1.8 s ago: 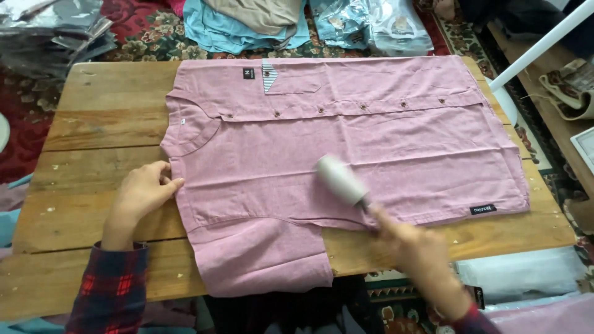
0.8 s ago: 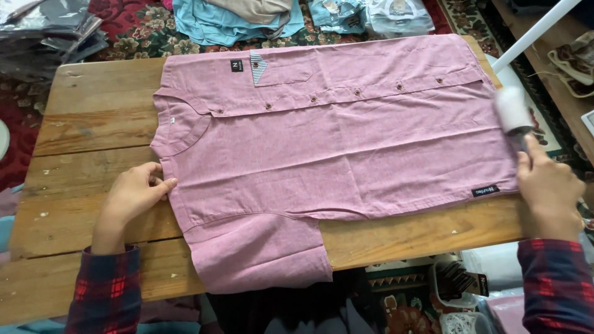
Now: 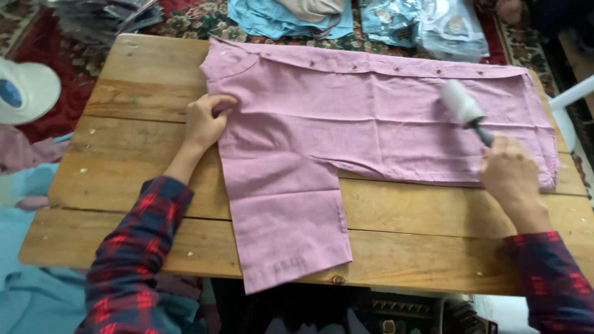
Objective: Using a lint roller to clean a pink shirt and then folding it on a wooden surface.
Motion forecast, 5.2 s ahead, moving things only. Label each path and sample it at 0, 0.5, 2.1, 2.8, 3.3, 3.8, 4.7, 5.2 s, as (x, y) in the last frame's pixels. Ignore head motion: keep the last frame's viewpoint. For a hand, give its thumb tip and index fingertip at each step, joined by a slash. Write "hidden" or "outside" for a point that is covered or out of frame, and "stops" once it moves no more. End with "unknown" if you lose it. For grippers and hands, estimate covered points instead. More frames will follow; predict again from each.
pink button-up shirt: (357, 130) (349, 127) (359, 122) (320, 215) outside (375, 212) (353, 197) (351, 197)
lint roller with dark handle: (466, 109) (303, 245) (471, 138) hidden hidden hidden (546, 97) (278, 174)
left hand: (227, 113)/(234, 102) (227, 108)/(233, 103) (246, 150)/(252, 138) (78, 326)/(58, 319) outside (177, 85)/(172, 70) (246, 126)/(229, 86) (218, 138)/(198, 117)
right hand: (483, 151)/(493, 145) (360, 222)/(339, 220) (484, 186)/(491, 178) (584, 257)/(590, 266) unknown

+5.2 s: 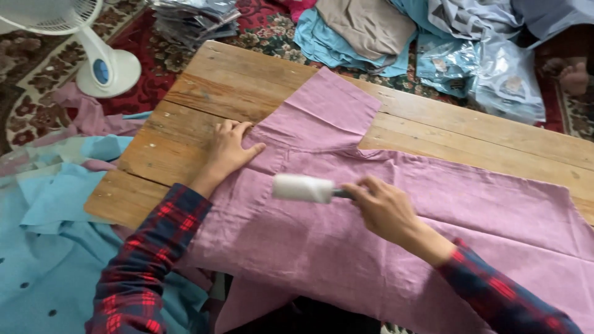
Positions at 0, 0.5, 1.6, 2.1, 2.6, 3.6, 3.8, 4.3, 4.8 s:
pink button-up shirt: (376, 227) (363, 232) (363, 238) (380, 247) (374, 238) (369, 220) (365, 220) (367, 223) (369, 227)
lint roller with dark handle: (311, 189) (302, 143) (353, 110) (473, 153) outside (297, 166) (269, 181) (296, 240) (438, 180)
left hand: (264, 147)/(251, 126) (259, 163)/(256, 127) (252, 201)/(271, 156) (267, 184)/(275, 155) (267, 134)/(280, 125) (252, 133)/(253, 128) (249, 127)/(253, 126) (248, 119)/(251, 119) (256, 123)/(267, 101)
right hand: (361, 195)/(349, 183) (338, 162)/(330, 152) (377, 135)/(379, 127) unknown

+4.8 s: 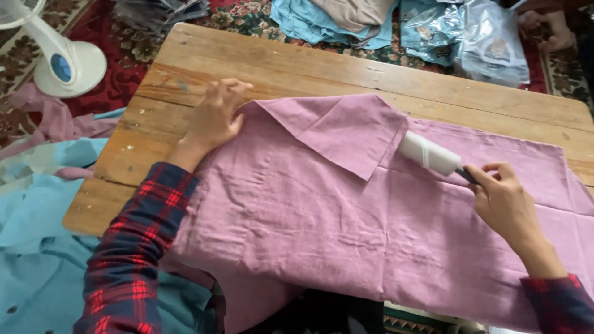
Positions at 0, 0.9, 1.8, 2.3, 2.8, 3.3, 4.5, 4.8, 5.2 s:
pink button-up shirt: (371, 213) (366, 200) (370, 208) (366, 205) (363, 199) (361, 198) (381, 206) (379, 189) (387, 173)
lint roller with dark handle: (437, 158) (394, 153) (487, 256) (503, 174) (528, 156) (549, 253) outside (586, 163) (561, 101)
left hand: (241, 115)/(251, 90) (244, 108)/(233, 105) (245, 110)/(235, 110) (244, 110)/(231, 111) (244, 108)/(232, 109) (241, 109)/(229, 110) (207, 164)/(199, 164) (216, 122)/(210, 122) (242, 86)/(228, 76)
right hand: (477, 189)/(465, 167) (437, 171)/(416, 159) (552, 261)/(511, 244) (551, 195)/(531, 184) (578, 185)/(555, 167) outside/(583, 255) (584, 256)/outside (574, 197)/(577, 203) (553, 134)/(569, 139)

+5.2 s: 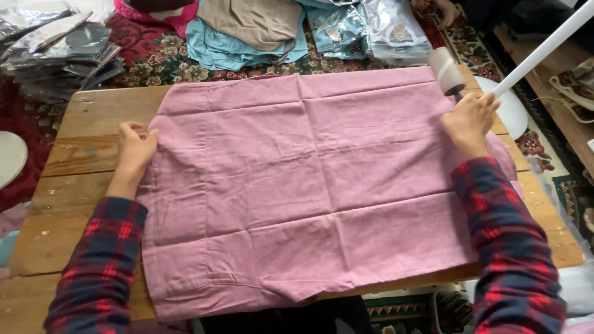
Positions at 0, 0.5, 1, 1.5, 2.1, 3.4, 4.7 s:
pink button-up shirt: (320, 181) (321, 182) (322, 183) (318, 178) (314, 182) (317, 183) (298, 174)
lint roller with dark handle: (448, 77) (470, 143) (329, 221) (343, 228) (324, 196) (472, 130) (158, 240)
left hand: (153, 135)/(136, 127) (152, 192)/(157, 172) (152, 192)/(157, 170) (152, 190)/(156, 168) (148, 184)/(149, 165) (151, 178)/(152, 164) (131, 178)/(129, 157)
right hand: (451, 107)/(465, 108) (482, 195)/(485, 170) (374, 284)/(361, 241) (384, 291)/(376, 253) (353, 253)/(349, 228) (454, 164)/(471, 147) (218, 237)/(197, 228)

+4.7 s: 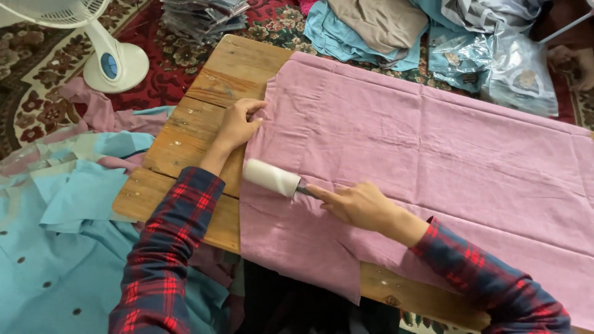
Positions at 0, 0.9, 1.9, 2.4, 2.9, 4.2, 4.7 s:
pink button-up shirt: (408, 172) (412, 178) (410, 176) (410, 177) (411, 173) (437, 153) (435, 158)
lint roller with dark handle: (278, 180) (383, 180) (509, 207) outside outside outside outside
left hand: (261, 122)/(267, 104) (263, 122)/(269, 105) (260, 121)/(264, 103) (265, 119)/(270, 101) (270, 140)/(276, 112) (309, 115)/(319, 102) (314, 140)/(328, 134)
right hand: (328, 198)/(314, 183) (435, 200)/(412, 188) (509, 258)/(516, 233) outside (554, 330)/(553, 310) outside outside

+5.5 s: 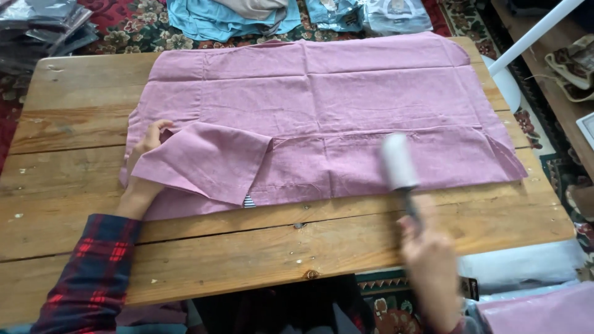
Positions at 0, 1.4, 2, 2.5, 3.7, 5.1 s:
pink button-up shirt: (320, 121) (319, 123) (320, 126) (313, 133) (307, 128) (295, 137)
lint roller with dark handle: (400, 169) (366, 179) (241, 204) (211, 214) (479, 167) (426, 142)
left hand: (179, 146)/(168, 122) (169, 175)/(144, 159) (156, 180)/(140, 177) (141, 184)/(135, 185) (137, 190)/(123, 189) (164, 212)/(177, 207)
right hand: (412, 220)/(419, 203) (400, 227)/(399, 203) (276, 269)/(264, 228) (245, 279)/(234, 238) (491, 219)/(498, 199) (452, 190)/(454, 170)

